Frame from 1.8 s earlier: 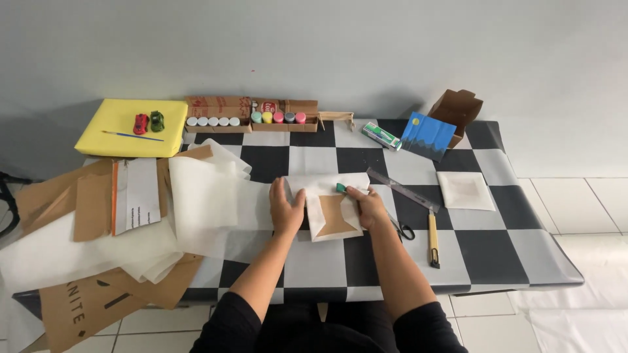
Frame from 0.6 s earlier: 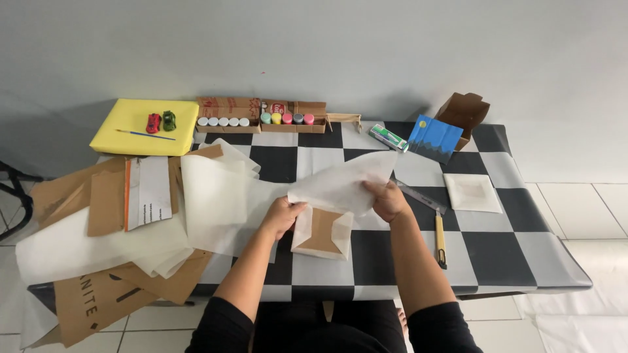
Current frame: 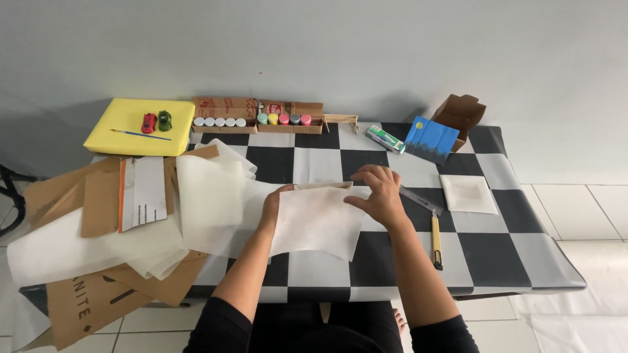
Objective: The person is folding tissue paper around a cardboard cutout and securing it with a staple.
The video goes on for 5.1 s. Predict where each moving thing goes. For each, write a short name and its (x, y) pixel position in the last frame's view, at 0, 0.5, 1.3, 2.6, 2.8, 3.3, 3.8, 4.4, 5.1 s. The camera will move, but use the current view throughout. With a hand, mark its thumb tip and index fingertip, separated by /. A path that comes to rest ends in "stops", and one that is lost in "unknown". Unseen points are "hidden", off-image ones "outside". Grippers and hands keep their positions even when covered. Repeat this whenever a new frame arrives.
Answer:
paper-wrapped cardboard square: (320, 216) (322, 217) (326, 227) (322, 201) (327, 201) (319, 213) (323, 218) (321, 238) (319, 191)
translucent tissue paper sheet: (317, 222) (320, 222) (323, 234) (321, 191) (327, 188) (319, 215) (323, 221) (321, 241) (320, 186)
left hand: (292, 195)/(299, 189) (285, 182)/(291, 177) (312, 195)/(305, 207) (288, 184)/(296, 193) (292, 185)/(300, 191) (298, 201)/(303, 198) (325, 231)/(318, 203) (302, 221)/(300, 207) (314, 200)/(305, 193)
right hand: (344, 201)/(353, 180) (344, 198)/(345, 193) (347, 200)/(344, 197) (348, 181)/(346, 188) (353, 177)/(355, 184) (319, 238)/(327, 242) (335, 210)/(336, 202) (332, 229)/(338, 209) (333, 193)/(332, 196)

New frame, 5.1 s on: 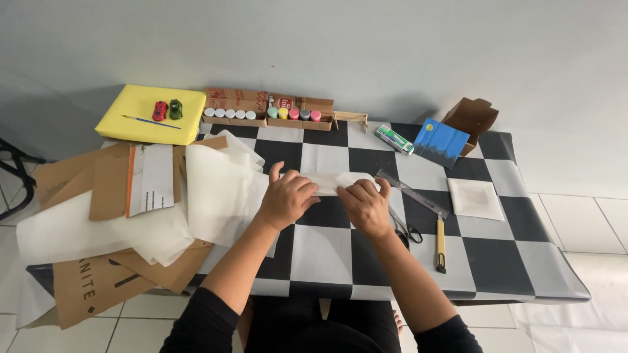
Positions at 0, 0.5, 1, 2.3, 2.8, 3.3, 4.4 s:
paper-wrapped cardboard square: (328, 188) (324, 185) (312, 184) (304, 207) (305, 211) (306, 211) (311, 212)
translucent tissue paper sheet: (328, 183) (324, 176) (312, 195) (306, 211) (306, 215) stops
left hand: (321, 197)/(313, 190) (314, 190)/(312, 194) (293, 185)/(289, 178) (315, 232)/(316, 216) (319, 242)/(321, 228) (317, 240)/(316, 229) (315, 233)/(325, 224)
right hand: (341, 191)/(340, 194) (339, 190)/(334, 193) (365, 190)/(371, 179) (328, 248)/(325, 242) (330, 195)/(317, 189) (344, 236)/(338, 226) (336, 226)/(343, 224)

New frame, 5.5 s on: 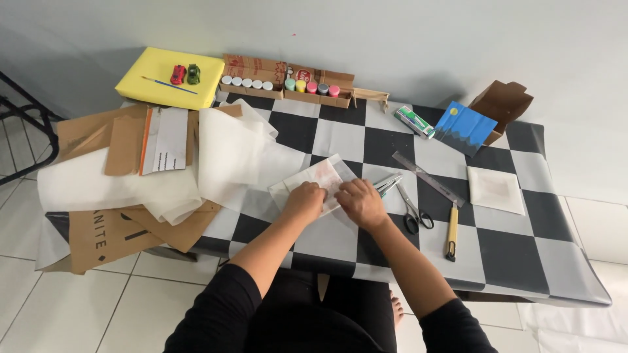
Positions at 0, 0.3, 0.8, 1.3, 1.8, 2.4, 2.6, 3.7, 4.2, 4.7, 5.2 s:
paper-wrapped cardboard square: (316, 187) (317, 187) (317, 187) (317, 186) (317, 186) (316, 185) (317, 185) (328, 183) stops
translucent tissue paper sheet: (316, 190) (317, 190) (317, 189) (317, 188) (317, 188) (316, 187) (317, 187) (326, 184) stops
left hand: (319, 206)/(319, 202) (316, 197)/(318, 202) (319, 210)/(320, 204) (326, 207)/(326, 208) (328, 209)/(327, 208) (323, 201)/(318, 211) (321, 197)/(315, 210) (294, 201)/(289, 189) (297, 201)/(295, 201) (294, 200)/(292, 200) (292, 198)/(291, 198)
right hand: (337, 197)/(339, 197) (333, 213)/(331, 211) (333, 221)/(329, 216) (336, 222)/(334, 215) (338, 218)/(335, 213) (339, 217)/(333, 209) (339, 217)/(332, 209) (341, 207)/(340, 207) (333, 211)/(338, 203) (334, 206)/(338, 209) (335, 204)/(336, 206)

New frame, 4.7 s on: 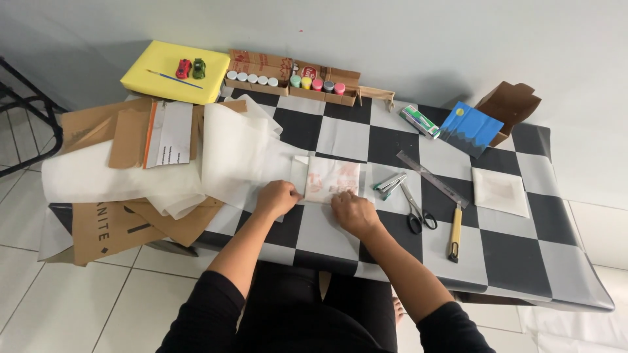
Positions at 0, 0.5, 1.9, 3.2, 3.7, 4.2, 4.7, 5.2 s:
left hand: (297, 197)/(295, 197) (294, 195)/(294, 195) (334, 192)/(338, 182) (356, 206)/(351, 177) stops
right hand: (337, 204)/(341, 207) (337, 202)/(338, 204) (345, 207)/(341, 206) (369, 206)/(371, 203) (367, 202)/(365, 197) (364, 200)/(361, 195) (370, 217)/(373, 207) (368, 200)/(366, 197)

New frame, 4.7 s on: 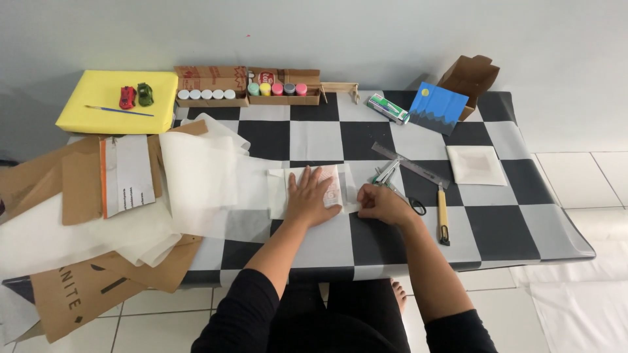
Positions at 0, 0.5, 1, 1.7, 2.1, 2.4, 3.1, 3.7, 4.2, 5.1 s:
left hand: (340, 208)/(331, 180) (342, 207)/(332, 180) (341, 198)/(331, 180) (348, 194)/(328, 178) stops
right hand: (358, 216)/(359, 204) (352, 198)/(350, 195) (347, 199)/(346, 193) (353, 200)/(354, 200) (347, 196)/(350, 192) (360, 198)/(360, 194) (346, 200)/(348, 195) (348, 218)/(345, 204) (346, 213)/(348, 206) (347, 205)/(344, 206)

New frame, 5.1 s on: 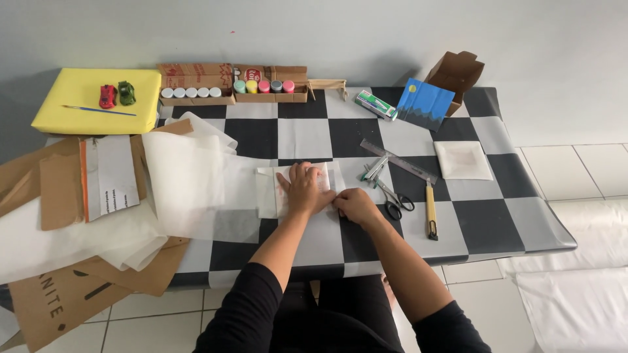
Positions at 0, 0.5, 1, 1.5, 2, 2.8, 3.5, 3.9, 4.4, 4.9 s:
left hand: (338, 189)/(320, 178) (337, 191)/(320, 178) (333, 192)/(320, 179) (328, 191)/(320, 180) (319, 187)/(320, 179) (333, 189)/(324, 171) (331, 187)/(315, 166) (332, 187)/(314, 167) (325, 185)/(320, 175) (321, 186)/(321, 171)
right hand: (338, 204)/(335, 206) (340, 204)/(336, 201) (345, 213)/(337, 210) (346, 215)/(335, 209) (349, 215)/(337, 211) (345, 166)/(335, 162) (331, 175)/(331, 171) (332, 173)/(332, 170) (341, 173)/(331, 172) (327, 168)/(332, 166)

